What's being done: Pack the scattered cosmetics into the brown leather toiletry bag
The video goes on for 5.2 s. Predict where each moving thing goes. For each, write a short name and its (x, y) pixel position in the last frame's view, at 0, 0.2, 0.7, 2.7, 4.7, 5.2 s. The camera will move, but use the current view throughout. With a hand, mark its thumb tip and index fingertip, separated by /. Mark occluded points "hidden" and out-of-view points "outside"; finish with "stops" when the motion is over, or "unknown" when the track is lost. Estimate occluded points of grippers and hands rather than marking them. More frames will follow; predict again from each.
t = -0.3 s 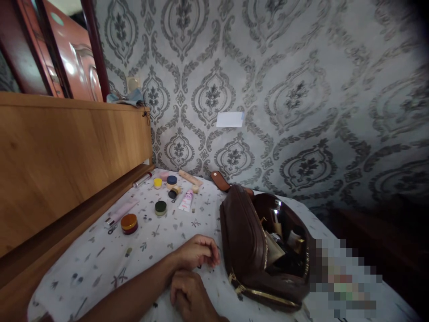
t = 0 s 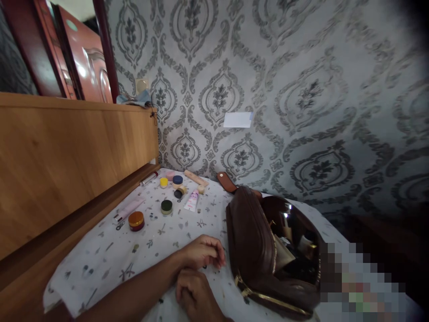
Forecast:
left hand: (218, 258)/(221, 257) (217, 258)/(221, 257) (219, 259)/(221, 258) (207, 230)/(209, 231) (172, 171)/(170, 168) (177, 173)/(174, 171)
right hand: (184, 296)/(181, 304) (184, 294)/(179, 303) (184, 297)/(179, 307) outside/(126, 318) unknown

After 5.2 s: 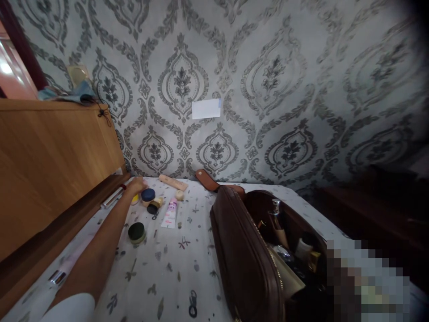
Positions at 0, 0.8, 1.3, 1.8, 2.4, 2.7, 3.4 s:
pink round jar: (143, 186) (162, 185) (193, 295) outside outside outside outside
left hand: (148, 182)/(145, 180) (156, 172)/(165, 180) (186, 267)/(187, 243) outside/(182, 254) unknown

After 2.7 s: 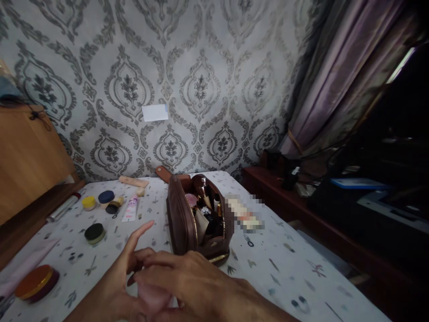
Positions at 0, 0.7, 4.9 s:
pink round jar: (154, 293) (165, 288) (192, 190)
left hand: (153, 315)/(150, 221) (139, 290)/(156, 220) (148, 243)/(155, 244)

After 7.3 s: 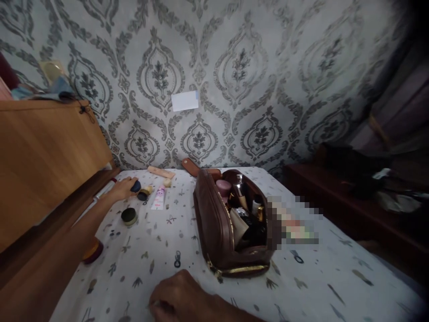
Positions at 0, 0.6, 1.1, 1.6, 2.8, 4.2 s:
cream jar with navy lid: (136, 187) (155, 180) (191, 196) (199, 207) (222, 186) hidden
left hand: (135, 192)/(137, 182) (158, 184)/(153, 172) (190, 203)/(190, 180) (189, 219)/(196, 180) (204, 234)/(233, 222) (205, 237)/(234, 224)

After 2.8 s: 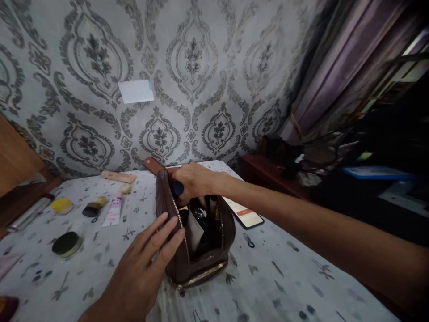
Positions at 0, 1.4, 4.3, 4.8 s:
cream jar with navy lid: (177, 188) hidden (188, 204) (188, 204)
left hand: (155, 253)/(185, 232) (157, 255)/(186, 234) (145, 270)/(168, 242) (105, 278)/(122, 263)
right hand: (182, 200)/(180, 187) (186, 200)/(176, 193) (164, 178)/(161, 181) unknown

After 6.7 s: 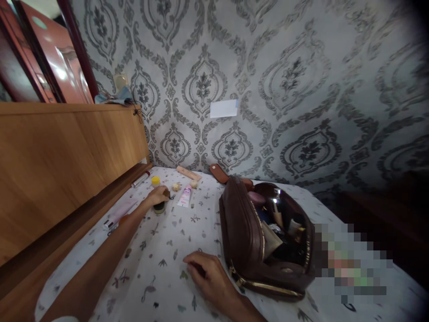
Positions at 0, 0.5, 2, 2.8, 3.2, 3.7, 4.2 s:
small jar with black lid: (167, 198) hidden (172, 206) stops
small beige jar: (194, 184) (194, 184) (194, 184) (193, 179) (185, 196) (180, 218) (173, 220)
small cream-colored pot: (176, 187) (176, 187) (172, 188) hidden hidden (167, 192) (167, 192)
left hand: (170, 194)/(169, 191) (172, 195)/(172, 188) (170, 196)/(174, 187) (197, 181)/(195, 176) (186, 199)/(187, 195) (180, 223)/(181, 218) (191, 199)/(190, 190)

